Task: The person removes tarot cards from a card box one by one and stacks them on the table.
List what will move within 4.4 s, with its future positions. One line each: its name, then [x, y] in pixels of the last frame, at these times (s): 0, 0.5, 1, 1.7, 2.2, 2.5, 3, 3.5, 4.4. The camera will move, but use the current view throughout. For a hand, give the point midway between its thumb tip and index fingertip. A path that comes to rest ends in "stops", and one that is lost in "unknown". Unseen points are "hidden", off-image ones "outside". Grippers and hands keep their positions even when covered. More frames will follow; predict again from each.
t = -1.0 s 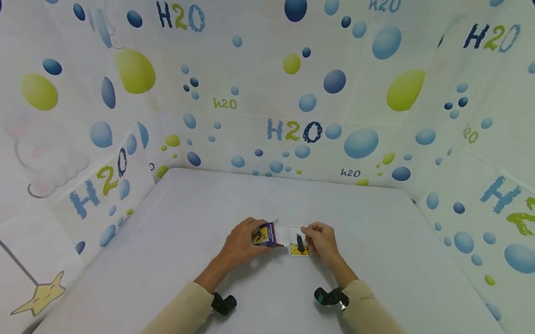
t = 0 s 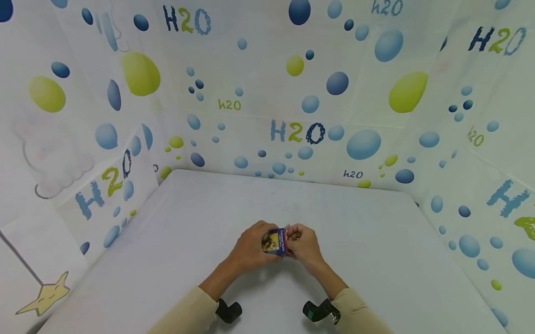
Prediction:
left hand: [274, 244] [275, 244] [275, 244] [272, 241] [272, 240] [271, 240] [268, 240] stops
right hand: [279, 238] [281, 240] [282, 237] [285, 232] [288, 233] [289, 234] [294, 236] [294, 240] [287, 236]

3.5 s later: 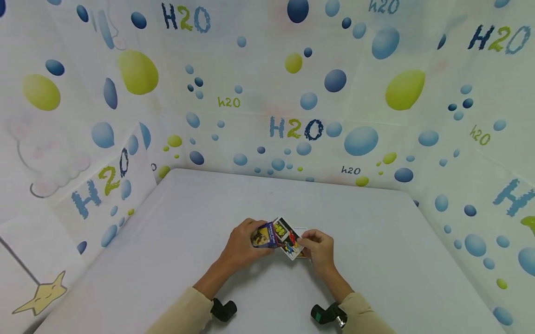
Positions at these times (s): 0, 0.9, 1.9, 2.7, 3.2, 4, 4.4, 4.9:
black tarot card with yellow and red picture: [288, 238] [288, 241] [290, 243] [300, 239] stops
right hand: [293, 239] [285, 235] [291, 239] [300, 236] [301, 238] [303, 243] [302, 243] [305, 239]

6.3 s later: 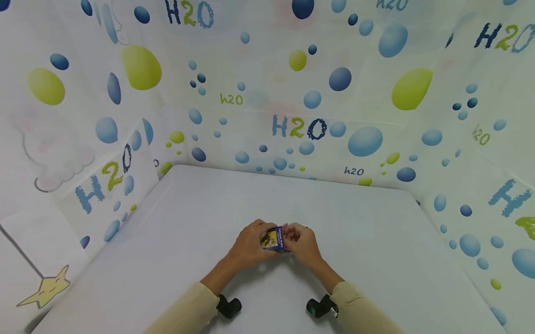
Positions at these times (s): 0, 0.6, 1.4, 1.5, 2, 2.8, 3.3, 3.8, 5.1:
white tarot card with red-winged picture: hidden hidden [283, 239] [284, 239] [286, 242] [288, 244] [290, 239] [291, 240] [297, 237]
right hand: [277, 237] [278, 235] [277, 235] [278, 236] [282, 237] [291, 237] [295, 239] [291, 237] [297, 235]

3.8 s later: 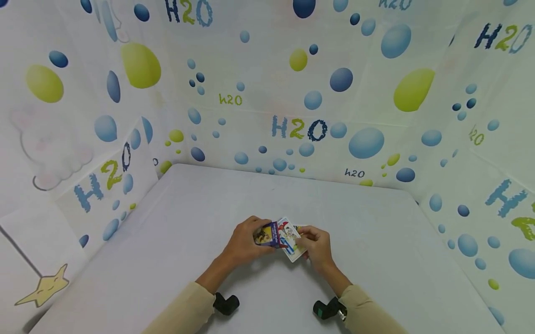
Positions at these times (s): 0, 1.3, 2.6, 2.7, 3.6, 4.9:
white tarot card with red-winged picture: [290, 239] [296, 237] [302, 238] stops
right hand: [290, 236] [296, 235] [302, 240] [303, 240] [303, 241] [302, 235]

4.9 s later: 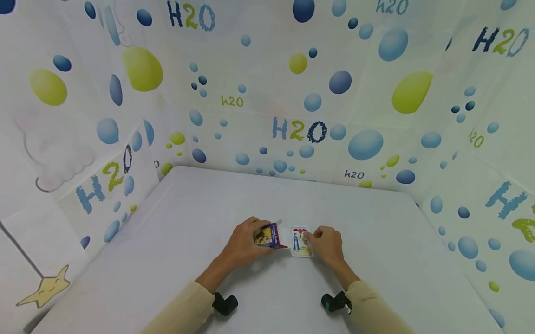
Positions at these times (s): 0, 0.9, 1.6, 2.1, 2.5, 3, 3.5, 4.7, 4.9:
blue and white tarot card: hidden hidden hidden [283, 240] [285, 243] [286, 241] [289, 241] [291, 245] [291, 247]
right hand: [302, 237] [279, 233] [278, 236] [276, 235] [281, 233] [287, 231] [291, 232] [292, 242] [294, 246]

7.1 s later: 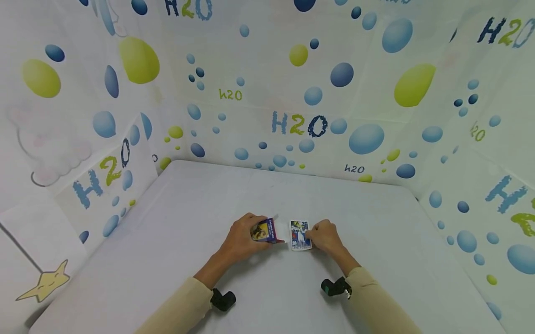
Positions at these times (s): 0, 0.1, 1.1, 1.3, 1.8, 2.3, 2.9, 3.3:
right hand: [302, 238] [302, 239] [304, 236] [302, 233] [291, 226] [278, 232] stops

